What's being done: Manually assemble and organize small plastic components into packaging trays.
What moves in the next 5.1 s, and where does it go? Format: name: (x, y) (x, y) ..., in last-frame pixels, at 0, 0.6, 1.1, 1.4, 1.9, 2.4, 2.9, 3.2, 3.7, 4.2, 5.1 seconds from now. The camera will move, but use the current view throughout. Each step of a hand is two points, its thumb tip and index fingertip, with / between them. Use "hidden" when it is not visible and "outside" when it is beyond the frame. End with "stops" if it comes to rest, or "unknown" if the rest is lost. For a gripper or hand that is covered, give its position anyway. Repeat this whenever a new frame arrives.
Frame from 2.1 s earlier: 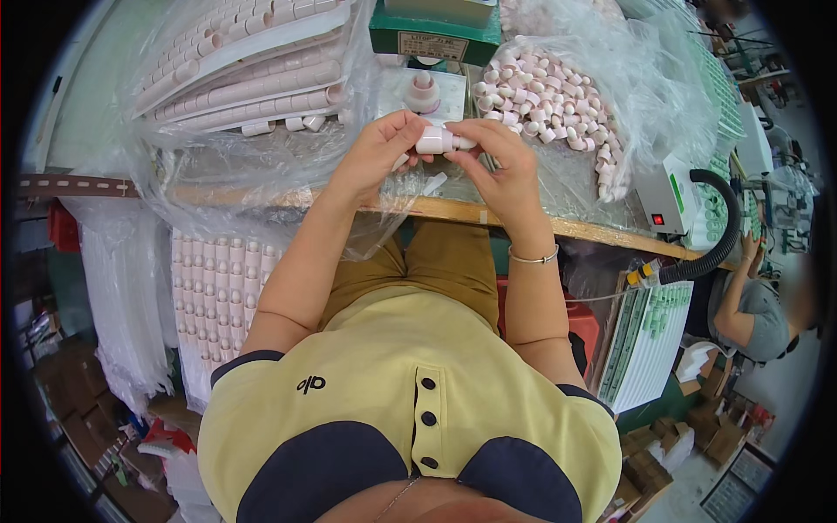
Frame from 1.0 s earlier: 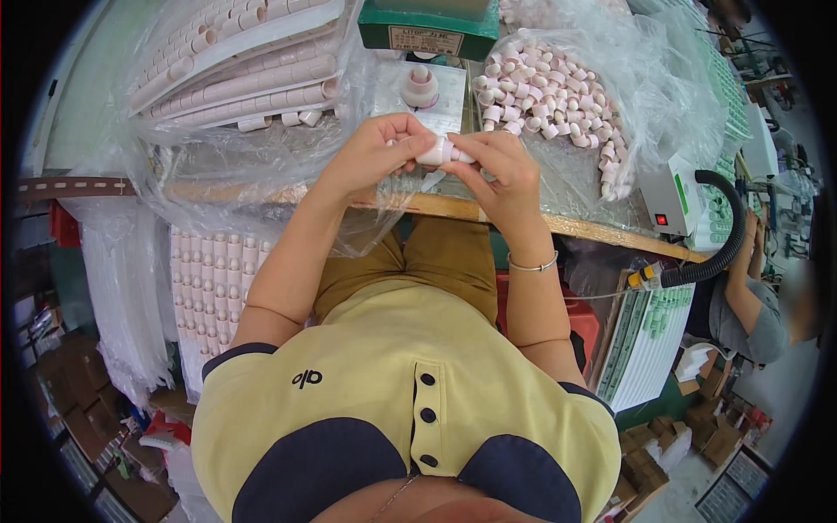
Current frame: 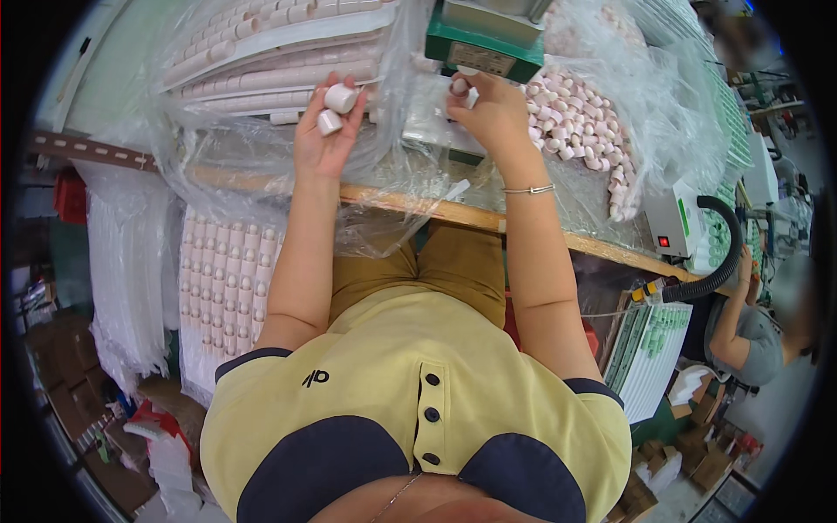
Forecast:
pink cap with white tip: (330, 123) (313, 128) (327, 140) (374, 147) (402, 149) (417, 90) (398, 107) (427, 178) (569, 265) (596, 292) (182, 352)
pink cap with white tip: (340, 98) hidden hidden hidden (425, 148) (429, 80) (406, 91) (449, 177) (581, 278) (607, 300) hidden
pink cap with white tip: (460, 86) (455, 92) (455, 92) (455, 92) (455, 92) (450, 89) (428, 100) (466, 191) (582, 296) (607, 307) hidden
pink cylindrical cap: hidden (324, 116) (350, 134) (416, 153) (447, 153) (469, 93) (453, 90) stops
pink insert with white tip: hidden (522, 182) (532, 178) (445, 155) (472, 162) (487, 91) hidden hidden hidden hidden hidden
left hand: (316, 92)/(324, 82) (331, 126)/(315, 110) (353, 146)/(350, 126) (411, 154)/(419, 140) (443, 166)/(446, 145) (447, 103)/(418, 54) (434, 118)/(418, 69) (464, 209)/(461, 131) (577, 300)/(592, 268) (601, 313)/(616, 265) (201, 358)/(186, 348)
right hand: (451, 101)/(459, 85) (522, 190)/(525, 174) (518, 180)/(530, 172) (442, 168)/(447, 142) (461, 168)/(465, 156) (474, 100)/(482, 82) (448, 106)/(462, 78) (477, 174)/(475, 162) (595, 283)/(587, 279) (615, 308)/(605, 299) (585, 193)/(577, 191)

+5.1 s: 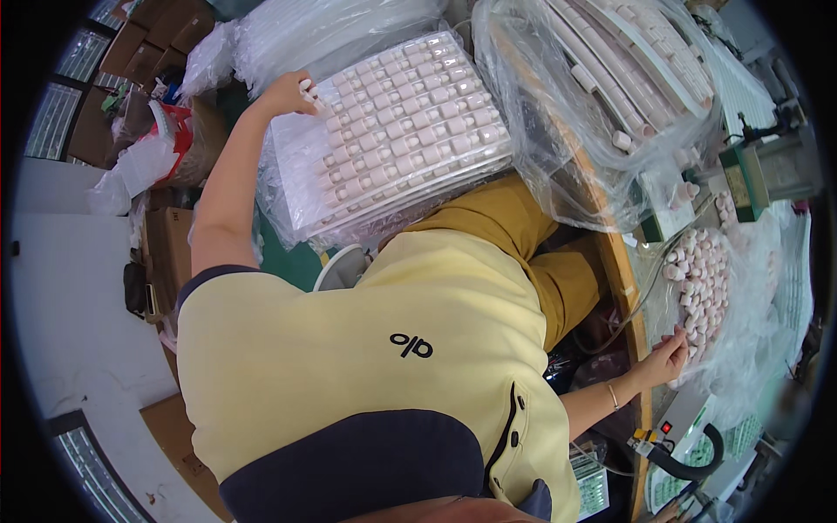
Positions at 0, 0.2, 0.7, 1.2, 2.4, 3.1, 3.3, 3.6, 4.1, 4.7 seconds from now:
pink cylindrical cap: (688, 191) (688, 191) (688, 191) (688, 191) (688, 191) (688, 191) (688, 191) (657, 168) (609, 140) (608, 139)
pink cap with white tip: hidden hidden hidden hidden (657, 217) (658, 242) (672, 239) (689, 198) (681, 192) (681, 192)
left hand: (315, 111)/(313, 92) (317, 106)/(318, 89) (317, 91)/(309, 87) (323, 151)/(321, 145) (658, 201)/(653, 213) (645, 240)/(668, 234) (686, 216)/(701, 197) (687, 167)/(685, 171) (615, 153)/(621, 138) (619, 152)/(619, 136)
right hand: (683, 332)/(677, 327) (688, 316)/(681, 315) (688, 273)/(696, 271) (664, 292)/(677, 292) (653, 229)/(668, 226) (660, 249)/(651, 245) (676, 247)/(673, 245) (684, 199)/(694, 199) (671, 293)/(675, 318) (655, 293)/(654, 313)

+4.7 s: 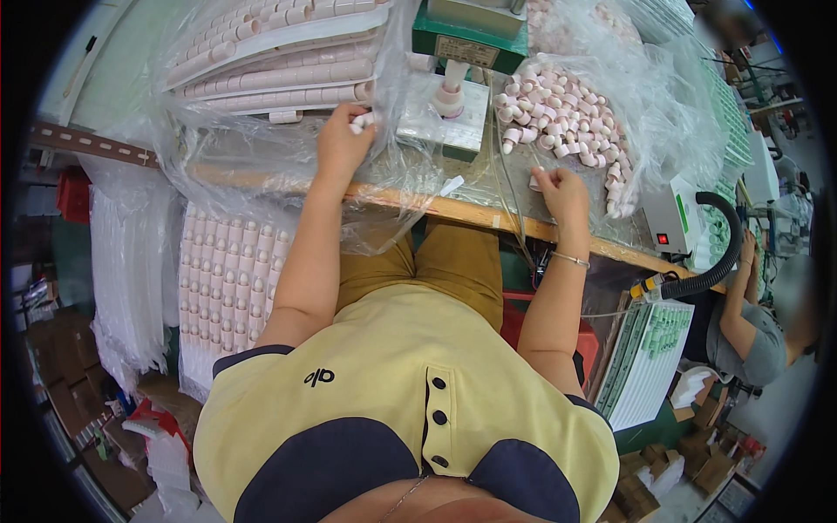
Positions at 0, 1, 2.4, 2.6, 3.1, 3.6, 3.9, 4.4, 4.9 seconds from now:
pink cylindrical cap: (357, 126) (421, 144) (269, 135) (268, 128) (313, 139) (433, 129) (413, 145) (430, 103) (379, 119)
pink cap with white tip: (450, 92) (450, 92) hidden hidden (327, 129) hidden hidden hidden (401, 114)
pink cylindrical cap: (370, 119) (459, 152) (451, 91) (451, 91) (451, 91) (451, 91) (451, 91) (451, 91) (422, 107)
pink insert with white tip: (536, 182) (482, 158) hidden hidden hidden hidden hidden hidden hidden
pink cylindrical cap: (277, 118) (277, 118) (277, 118) (277, 117) (344, 127) (471, 136) (458, 149) (498, 118) (453, 92)
pink insert with white tip: hidden hidden (513, 148) (512, 146) (535, 160) (492, 139) (480, 158) (516, 120) hidden
left hand: (373, 126)/(360, 113) (449, 143)/(456, 143) (284, 136)/(274, 119) (285, 126)/(271, 114) (348, 141)/(344, 122) (461, 133)/(459, 142) (450, 159)/(444, 147) (452, 111)/(433, 78) (420, 128)/(412, 86)
right hand: (530, 176)/(549, 186) (477, 159)/(480, 142) (519, 165)/(517, 142) (514, 162)/(515, 136) (523, 163)/(540, 153) (482, 158)/(492, 134) (470, 167)/(479, 149) (492, 128)/(501, 116) (451, 104)/(468, 86)

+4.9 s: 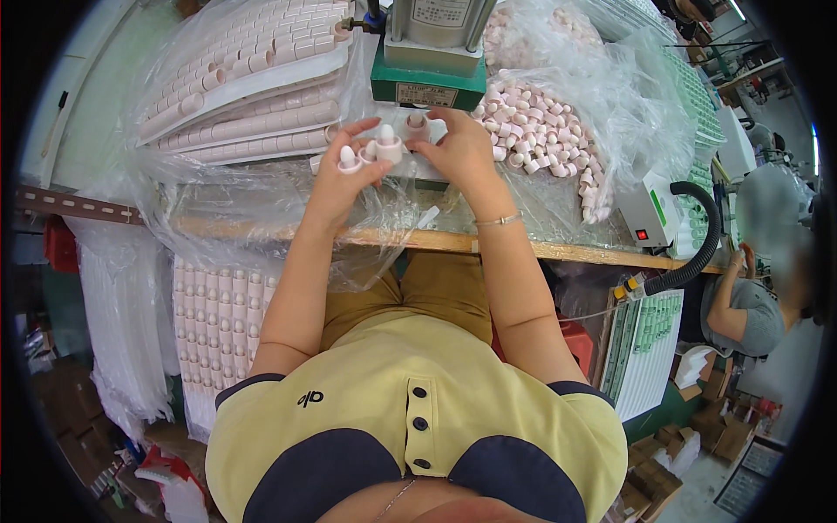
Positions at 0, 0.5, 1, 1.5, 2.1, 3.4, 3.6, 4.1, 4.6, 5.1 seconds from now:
pink cylindrical cap: (348, 161) (477, 222) (569, 285) (592, 297) (224, 411) hidden hidden hidden hidden hidden
pink cap with white tip: (369, 153) (497, 226) (579, 294) (600, 299) hidden hidden hidden hidden hidden hidden
pink cylindrical cap: (388, 145) (515, 234) (581, 310) hidden hidden hidden hidden hidden hidden hidden
pink cylindrical cap: (316, 163) (316, 163) (316, 163) (316, 163) (316, 163) (316, 163) (317, 166) (351, 174) (422, 188) (421, 176)
pink insert with white tip: hidden hidden hidden hidden hidden hidden (549, 189) (518, 178) (447, 187) (424, 206)
left hand: (389, 166)/(377, 123) (508, 245)/(504, 203) (582, 305)/(580, 295) (595, 318)/(598, 300) (258, 413)/(236, 396) (253, 220)/(249, 206) (316, 174)/(315, 158) (352, 185)/(355, 165) (411, 162)/(422, 190) (414, 179)/(423, 162)
right hand: (416, 136)/(431, 115) (526, 227)/(513, 225) (593, 302)/(583, 298) (608, 308)/(601, 301) (568, 210)/(564, 202) (533, 195)/(545, 167) (536, 198)/(547, 173) (516, 187)/(522, 170) (449, 196)/(450, 174) (425, 214)/(433, 196)

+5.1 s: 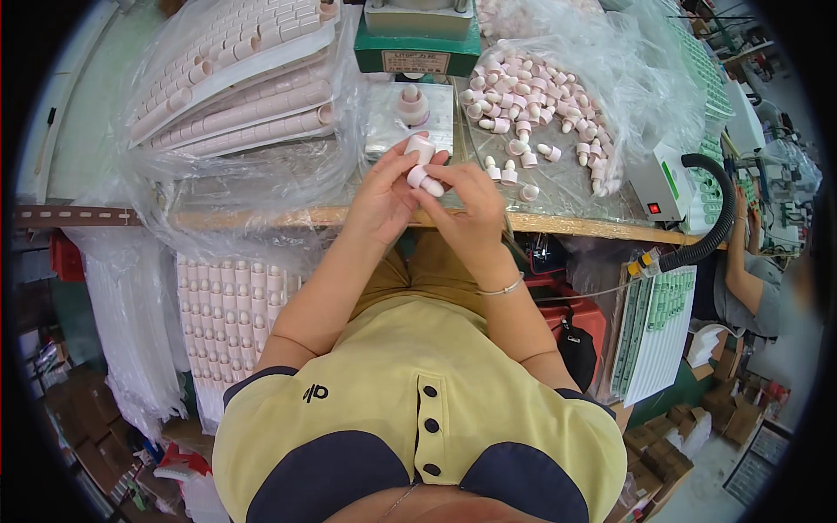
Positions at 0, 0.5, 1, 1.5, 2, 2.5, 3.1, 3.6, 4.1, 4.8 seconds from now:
pink cylindrical cap: (411, 97) (411, 97) (411, 97) (411, 97) (329, 122) (338, 132) (351, 145) (397, 158) (391, 157) (323, 126)
pink cylindrical cap: (420, 150) (427, 152) (423, 155) (441, 154) (413, 94) (410, 98) (410, 98) (410, 98) (410, 98) (332, 100)
pink insert with white tip: (425, 182) (449, 168) (452, 158) hidden hidden hidden hidden hidden hidden hidden
pink cylindrical cap: hidden hidden hidden hidden hidden (175, 100) (382, 135) (427, 155) (428, 165) (405, 89)
pink insert with white tip: (528, 192) (528, 192) (528, 192) (528, 192) (528, 192) (534, 190) (455, 164) (456, 160) (453, 170) hidden
left hand: (413, 155)/(422, 137) (420, 152)/(430, 144) (414, 163)/(417, 145) (427, 152)/(428, 136) (312, 89)/(326, 87) (185, 106)/(181, 88) (384, 143)/(380, 123) (435, 163)/(433, 147) (422, 164)/(419, 158) (316, 91)/(325, 85)
right hand: (426, 190)/(434, 171) (444, 178)/(448, 156) (440, 163)/(443, 152) (460, 148)/(453, 150) (408, 113)/(420, 90) (528, 195)/(539, 187) (451, 176)/(461, 151) (449, 167)/(456, 151) (443, 173)/(446, 159) (405, 109)/(416, 83)

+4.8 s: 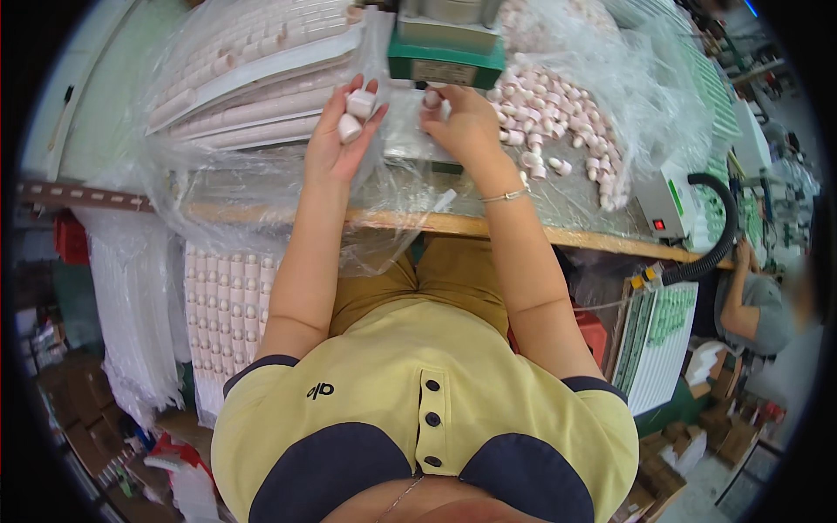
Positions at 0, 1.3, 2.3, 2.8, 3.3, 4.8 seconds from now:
pink cylindrical cap: (349, 128) (386, 162) (419, 183) (359, 121) (507, 229) (212, 396)
pink cylindrical cap: (361, 103) hidden hidden (367, 107) (524, 239) hidden
pink cylindrical cap: (433, 99) (438, 106) (438, 106) (385, 105) (532, 253) hidden
pink cylindrical cap: hidden (424, 144) (455, 172) (437, 100) stops
pink insert with white tip: hidden (498, 154) (471, 170) hidden hidden hidden
left hand: (345, 92)/(354, 87) (418, 159)/(422, 133) (453, 186)/(452, 162) (406, 120)/(380, 82) (528, 256)/(540, 182) (233, 397)/(215, 389)
right hand: (429, 118)/(442, 94) (496, 165)/(497, 147) (468, 168)/(465, 164) (435, 115)/(445, 96) (525, 224)/(526, 218) (594, 215)/(579, 222)

